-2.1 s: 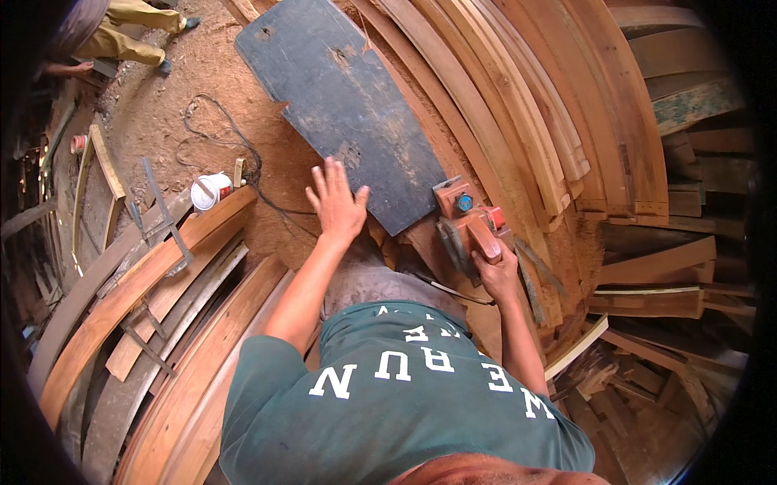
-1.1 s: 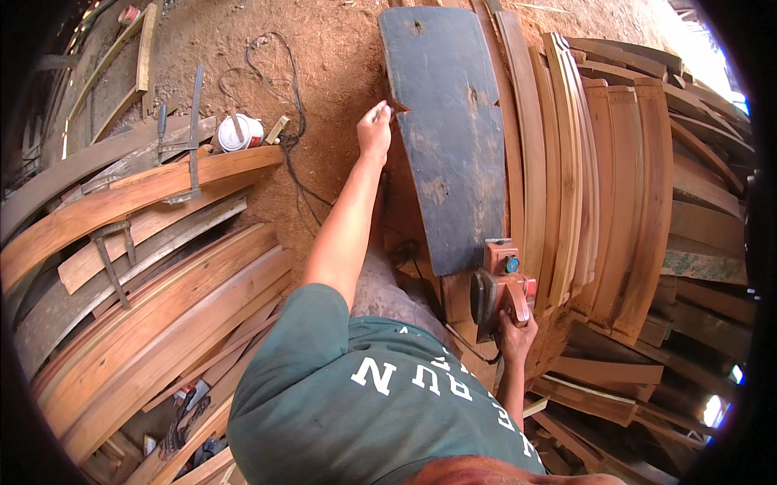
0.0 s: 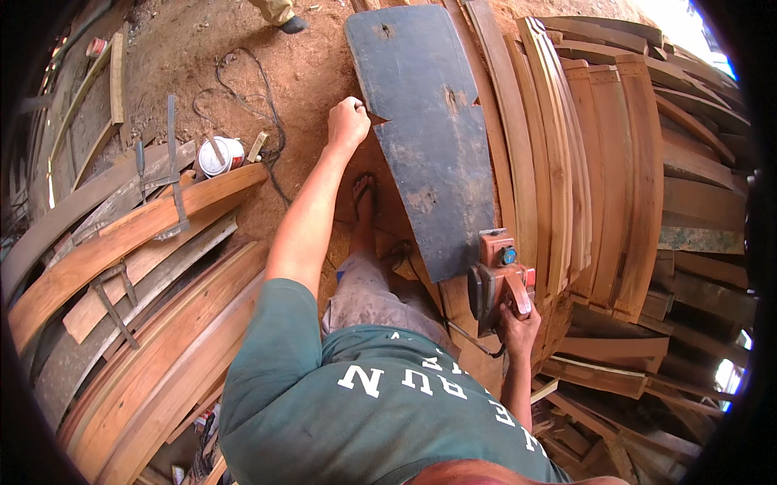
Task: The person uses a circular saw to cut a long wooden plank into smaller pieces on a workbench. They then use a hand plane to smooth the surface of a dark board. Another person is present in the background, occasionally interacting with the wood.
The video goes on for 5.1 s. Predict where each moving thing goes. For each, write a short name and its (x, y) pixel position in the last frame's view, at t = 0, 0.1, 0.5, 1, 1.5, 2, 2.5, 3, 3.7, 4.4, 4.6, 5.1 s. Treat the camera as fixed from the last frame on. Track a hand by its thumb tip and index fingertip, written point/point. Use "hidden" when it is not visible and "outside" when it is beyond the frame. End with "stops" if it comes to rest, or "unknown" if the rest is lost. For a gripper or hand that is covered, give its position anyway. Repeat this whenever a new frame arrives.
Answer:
orange electric hand planer: (500, 280) (503, 282) (500, 288) (496, 307) (490, 309) (490, 307) (489, 295) stops
right hand: (502, 307)/(511, 294) (503, 308)/(511, 296) (493, 318)/(500, 307) (485, 335)/(492, 323) (482, 339)/(488, 325) (481, 341)/(487, 330) (495, 339)/(501, 321) (489, 328)/(497, 314) (488, 324)/(498, 313) (454, 253)/(470, 222) (451, 258)/(469, 222) (454, 242)/(470, 210)

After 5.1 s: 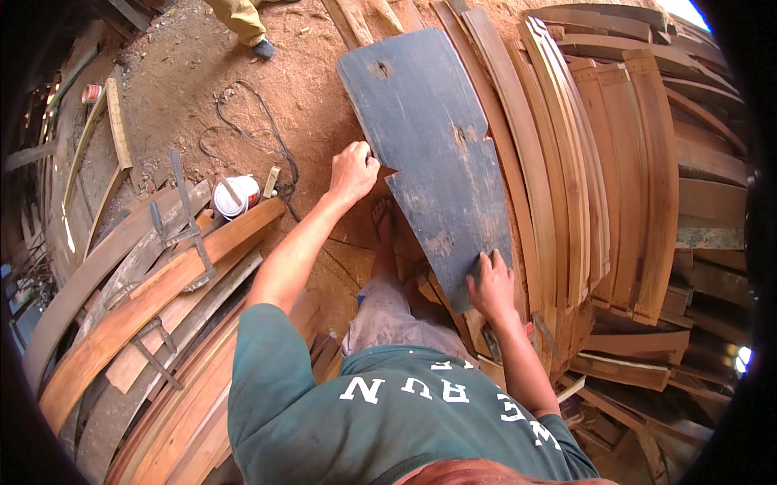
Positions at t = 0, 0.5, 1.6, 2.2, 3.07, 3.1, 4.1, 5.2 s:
left hand: (370, 156)/(363, 158) (374, 163)/(373, 167) (371, 163)/(367, 166) (364, 161)/(361, 166) (365, 159)/(361, 162) (367, 158)/(361, 160) (525, 277)/(529, 233) (417, 243)/(438, 231)
right hand: (474, 275)/(488, 243) (471, 120)/(486, 121) (469, 120)/(480, 122) (462, 120)/(479, 120) (462, 118)/(477, 120) (462, 118)/(477, 120) (559, 245)/(560, 242) (522, 338)/(523, 334)

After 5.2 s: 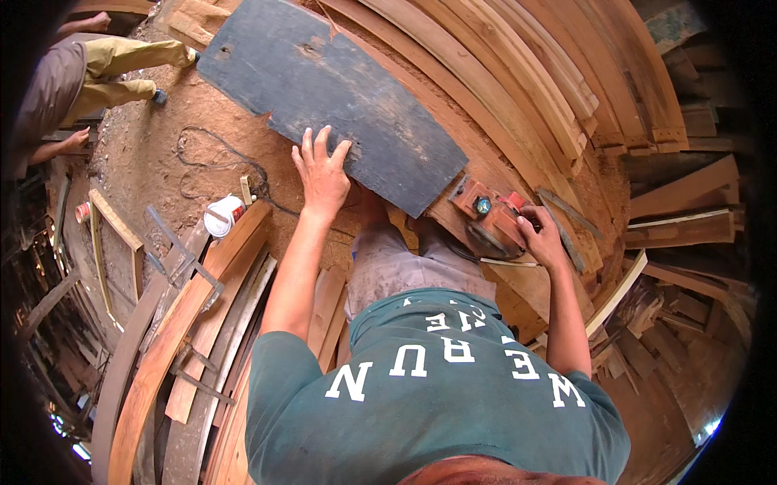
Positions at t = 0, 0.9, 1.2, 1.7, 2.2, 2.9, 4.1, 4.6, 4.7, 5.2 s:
orange electric hand planer: (492, 217) (498, 200) (483, 180) (445, 136) (473, 176) (402, 94) (271, 2) (290, 11) (329, 36) (425, 110)
left hand: (334, 164)/(346, 142) (343, 154)/(333, 128) (311, 139)/(290, 141) (304, 126)/(286, 127) (303, 131)/(261, 121) (304, 133)/(259, 121) (310, 138)/(264, 126) (291, 124)/(254, 110) (306, 101)/(279, 79) (427, 109)/(407, 104)
right hand: (519, 220)/(522, 214) (506, 235)/(510, 216) (492, 212)/(496, 196) (466, 169)/(470, 154) (490, 213)/(497, 204) (428, 119)/(430, 107) outside (281, 13)/(281, 5) (343, 46)/(338, 36) (448, 145)/(449, 130)

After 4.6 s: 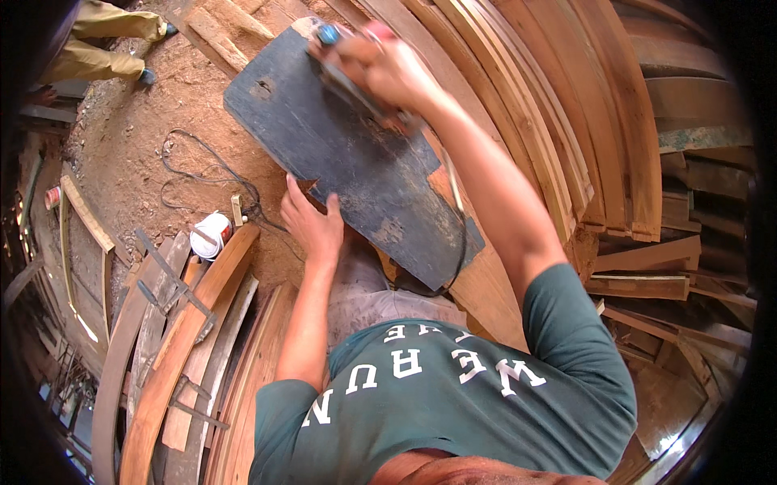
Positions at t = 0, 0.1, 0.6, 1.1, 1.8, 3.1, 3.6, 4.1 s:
orange electric hand planer: (359, 67) (404, 123) (468, 213) (391, 109) (328, 60) (379, 100) (311, 67) (482, 265)
left hand: (333, 194)/(295, 172) (358, 180)/(334, 150) (464, 202)/(447, 192) (304, 148)/(270, 105) (300, 154)/(263, 113) stops
right hand: (352, 69)/(350, 55) (414, 136)/(408, 119) (477, 240)/(480, 226) (405, 121)/(405, 111) (306, 21)/(301, 25) (390, 100)/(393, 91) (302, 38)/(298, 37) (489, 293)/(491, 279)

